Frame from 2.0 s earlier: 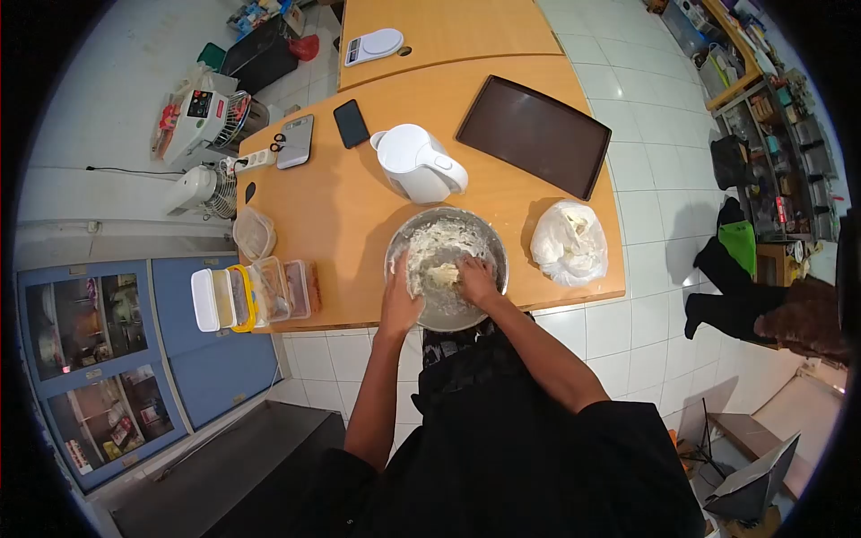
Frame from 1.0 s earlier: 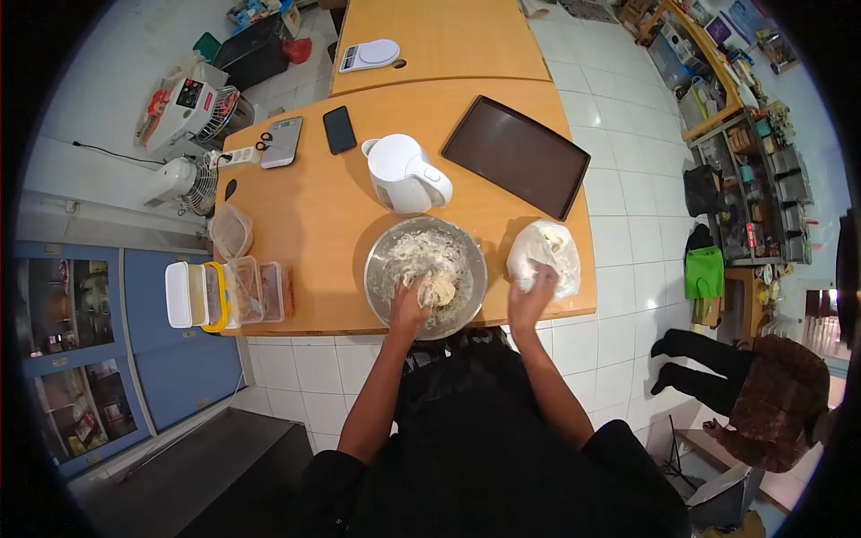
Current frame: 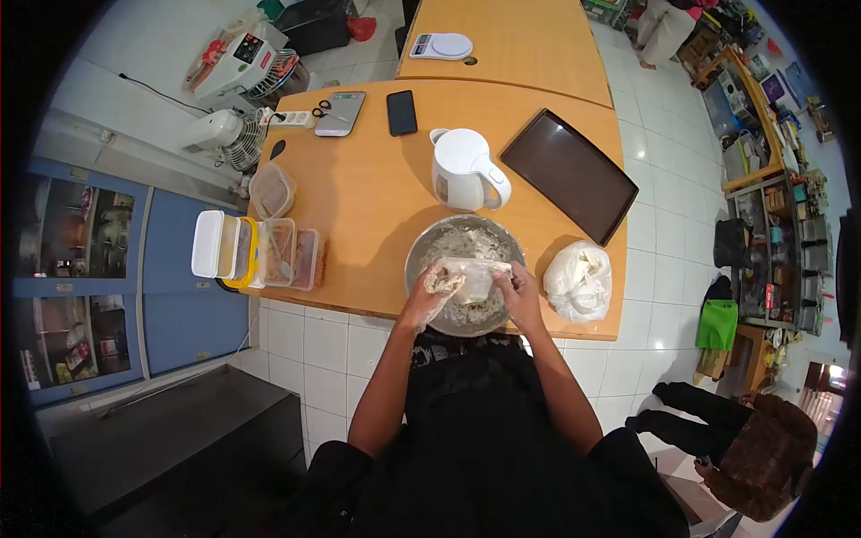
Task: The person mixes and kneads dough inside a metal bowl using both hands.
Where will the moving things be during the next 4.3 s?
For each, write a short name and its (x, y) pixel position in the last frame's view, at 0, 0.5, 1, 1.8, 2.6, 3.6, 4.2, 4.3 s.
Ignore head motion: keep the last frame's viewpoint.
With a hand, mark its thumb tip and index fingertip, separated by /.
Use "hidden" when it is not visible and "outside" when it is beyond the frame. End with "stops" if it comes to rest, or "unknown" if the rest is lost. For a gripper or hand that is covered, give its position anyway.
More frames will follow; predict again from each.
small clear plastic bag of flour: (470, 278) (447, 292) (451, 303) stops
left hand: (458, 284)/(456, 265) (438, 288)/(435, 272) (440, 292)/(441, 280) (442, 289)/(442, 278) (440, 289)/(441, 277) (437, 287)/(437, 275) (441, 296)/(443, 282) (437, 300)/(440, 287)
right hand: (494, 274)/(493, 270) (457, 311)/(453, 301) (466, 316)/(456, 319) (466, 315)/(456, 319) (464, 317)/(455, 318) (458, 315)/(450, 316) (462, 321)/(453, 316) (459, 324)/(451, 319)

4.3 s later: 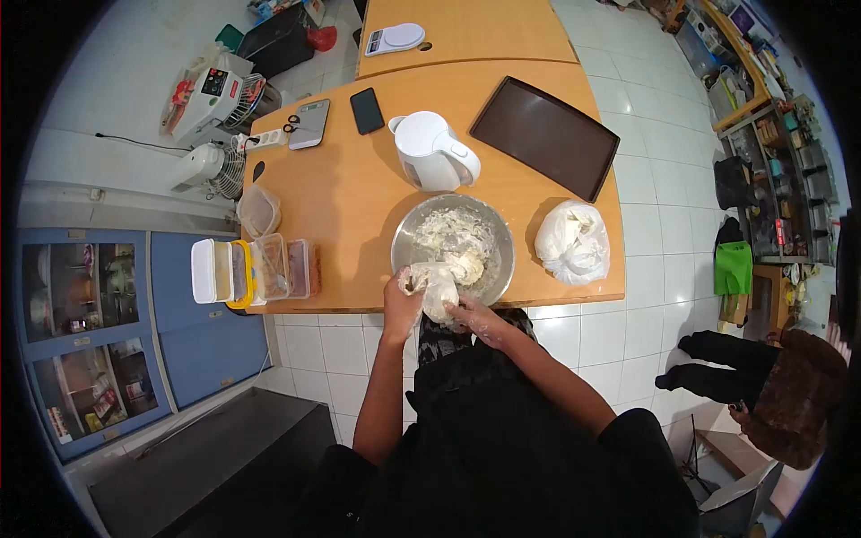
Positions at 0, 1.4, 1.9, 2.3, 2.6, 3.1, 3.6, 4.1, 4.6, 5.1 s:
small clear plastic bag of flour: (436, 289) (440, 294) (441, 297) (453, 291) (447, 297) (435, 294) (440, 298) (450, 290) (454, 278) (450, 282)
left hand: (423, 284)/(423, 271) (431, 287)/(428, 275) (434, 290)/(433, 279) (445, 290)/(445, 278) (438, 292)/(436, 278) (423, 297)/(418, 282) (430, 299)/(429, 286) (440, 287)/(438, 273) (438, 293)/(429, 270) (430, 281)/(426, 269)
right hand: (447, 305)/(441, 302) (446, 310)/(440, 304) (447, 313)/(442, 307) (458, 312)/(452, 307) (454, 315)/(447, 308) (444, 313)/(439, 306) (446, 316)/(440, 307) (455, 310)/(449, 300) (470, 292)/(475, 276) (462, 299)/(462, 291)

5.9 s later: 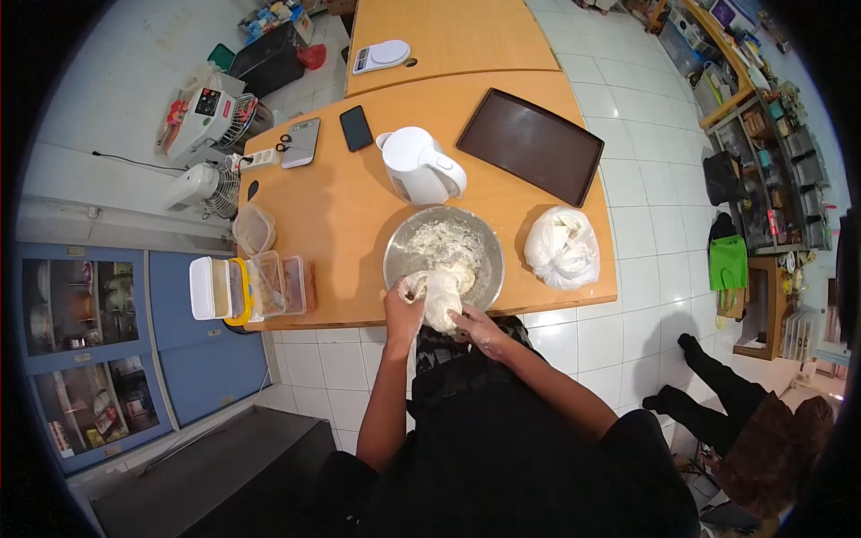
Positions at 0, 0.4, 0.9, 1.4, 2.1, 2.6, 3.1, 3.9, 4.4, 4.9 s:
lump of dough: (463, 277) (463, 277) (463, 277) (463, 277) (457, 271) (456, 274) (460, 275) (450, 252) (455, 277) (456, 288)
small clear plastic bag of flour: (439, 299) (437, 296) (439, 278) (560, 237) stops
left hand: (425, 290)/(426, 281) (422, 301)/(417, 287) (423, 301)/(408, 275) (430, 296)/(418, 276) (454, 293)/(441, 259) (450, 290)/(450, 267) (460, 293)/(465, 269) (447, 269)/(444, 232) (452, 293)/(465, 275) (454, 306)/(467, 287)
right hand: (451, 314)/(445, 309) (451, 304)/(451, 290) (471, 290)/(467, 276) (567, 258)/(574, 245) (549, 266)/(571, 253) (493, 284)/(505, 255) (486, 288)/(503, 257) (489, 278)/(500, 252) (475, 290)/(497, 261) (479, 285)/(495, 256)

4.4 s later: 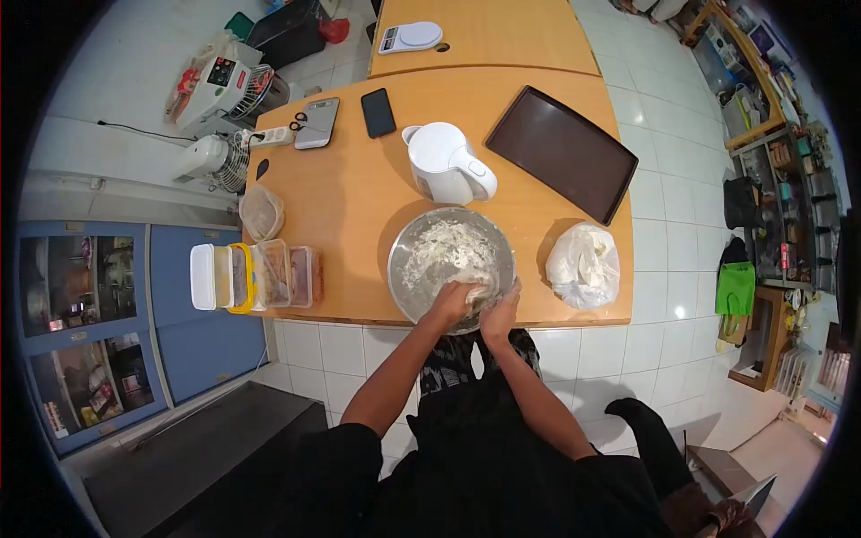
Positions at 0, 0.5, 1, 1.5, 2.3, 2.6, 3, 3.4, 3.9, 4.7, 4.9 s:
lump of dough: (472, 286) (473, 300) (455, 266) (454, 264) (478, 281) (465, 272) (455, 264) (477, 306) (468, 282) (483, 298) (483, 294)
left hand: (467, 302)/(482, 285) (468, 317)/(484, 299) (439, 260)/(443, 244) (446, 282)/(454, 255) (463, 292)/(468, 263) (450, 290)/(457, 257) (453, 294)/(451, 257) (475, 319)/(476, 291) (457, 263)/(458, 247) (477, 303)/(480, 281) (479, 311)/(477, 282)

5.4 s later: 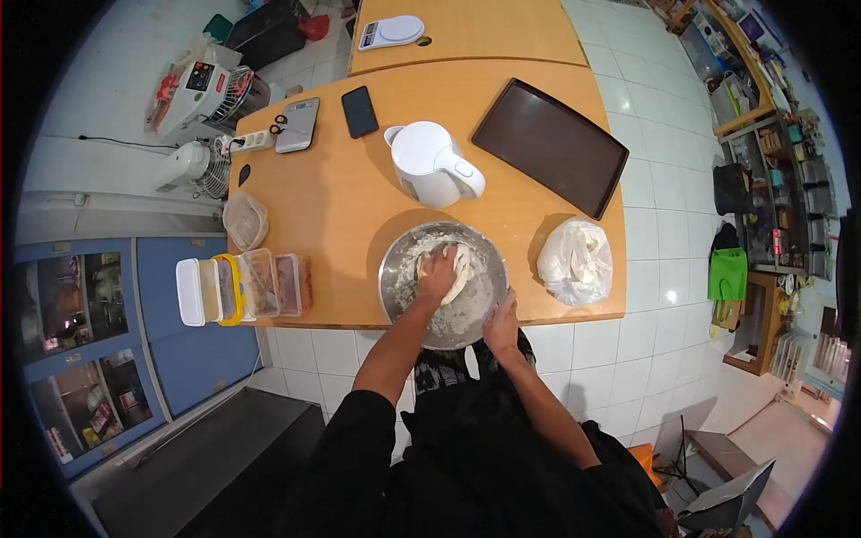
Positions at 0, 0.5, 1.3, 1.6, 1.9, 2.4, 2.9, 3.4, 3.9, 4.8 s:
lump of dough: (455, 274) (437, 268) (470, 305) (478, 293) (463, 275) (469, 291) (472, 300) (481, 298) (462, 273) (462, 302)
left hand: (448, 265)/(451, 247) (449, 296)/(454, 270) (471, 313)/(462, 284) (475, 299)/(477, 281) (457, 259)/(455, 250) (469, 313)/(481, 284) (467, 314)/(474, 286) (479, 307)/(478, 290) (459, 256)/(460, 246) (469, 332)/(462, 314)

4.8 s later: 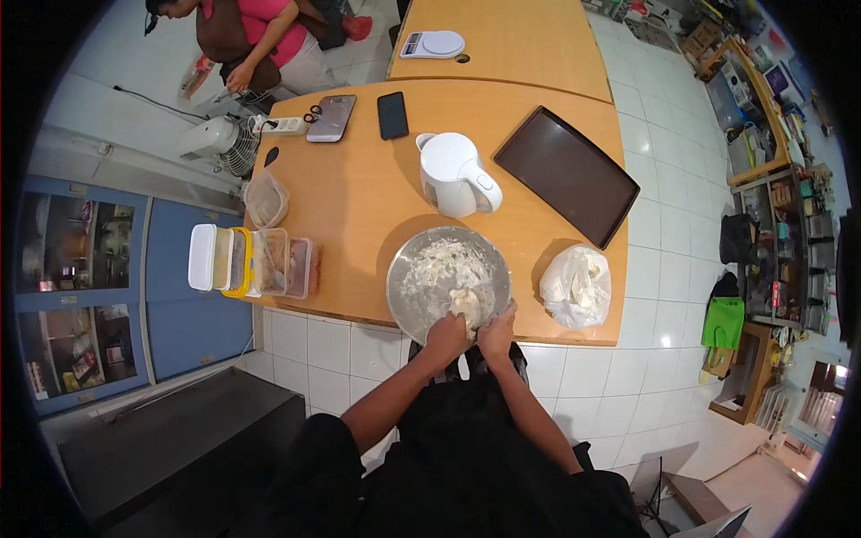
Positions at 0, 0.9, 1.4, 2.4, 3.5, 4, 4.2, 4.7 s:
lump of dough: (464, 308) (466, 281) (465, 284) (479, 306) (468, 294) (475, 309) (475, 298) (461, 283)
left hand: (467, 337)/(462, 319) (469, 271)/(468, 253) (460, 299)/(464, 273) (480, 311)/(475, 294) (460, 320)/(471, 294) (474, 319)/(469, 301) (470, 294)/(466, 281) (461, 271)/(463, 256)

